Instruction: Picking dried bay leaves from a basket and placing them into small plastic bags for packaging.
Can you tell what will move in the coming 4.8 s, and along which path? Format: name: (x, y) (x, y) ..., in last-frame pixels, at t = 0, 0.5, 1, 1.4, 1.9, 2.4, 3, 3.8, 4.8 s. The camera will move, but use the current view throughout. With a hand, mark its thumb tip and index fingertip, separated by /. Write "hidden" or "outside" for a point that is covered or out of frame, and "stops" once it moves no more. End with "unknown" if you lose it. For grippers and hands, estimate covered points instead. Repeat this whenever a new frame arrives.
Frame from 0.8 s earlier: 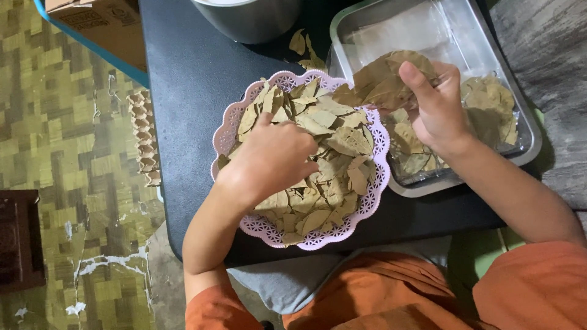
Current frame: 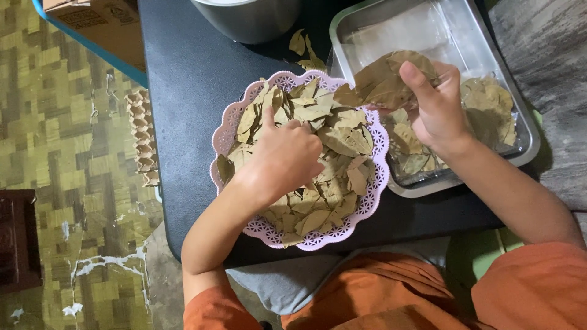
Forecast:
stack of dried bay leaves: (389, 82) (390, 80) (390, 78) (393, 78) (391, 79) (391, 81) (378, 100) (381, 92) (382, 91)
single dried bay leaf: hidden hidden (301, 80) (292, 81) (286, 78) (278, 106) (286, 102) (285, 89) (320, 82)
left hand: (321, 162)/(297, 169) (290, 135)/(293, 153) (273, 105)/(284, 103) (269, 73)/(279, 68) (258, 72)/(270, 69) (259, 97)/(253, 106) (267, 93)/(261, 101) (264, 75)/(261, 93) (302, 72)/(301, 85)
right hand: (404, 68)/(402, 76) (405, 69)/(401, 74) (406, 66)/(404, 82) (409, 66)/(404, 73) (408, 66)/(402, 70) (408, 70)/(401, 78) (391, 90)/(390, 93) (396, 82)/(394, 87) (398, 83)/(397, 86)

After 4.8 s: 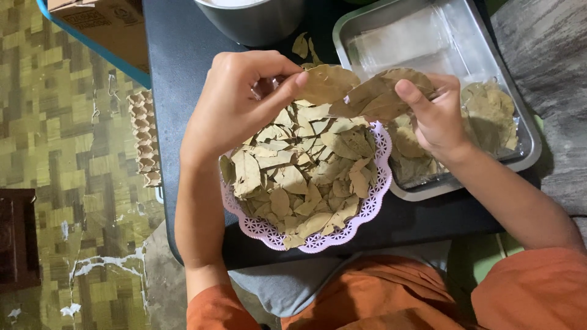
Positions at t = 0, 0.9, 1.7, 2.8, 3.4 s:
single dried bay leaf: (326, 84) (340, 103) (349, 85) (354, 82) (353, 91)
left hand: (309, 74)/(307, 87) (317, 99)/(312, 107) (329, 80)/(329, 83) (329, 87)/(337, 66) (340, 92)/(321, 103)
right hand: (402, 87)/(400, 90) (405, 82)/(403, 92) (400, 86)/(403, 91) (404, 83)/(408, 97) (398, 92)/(397, 104)

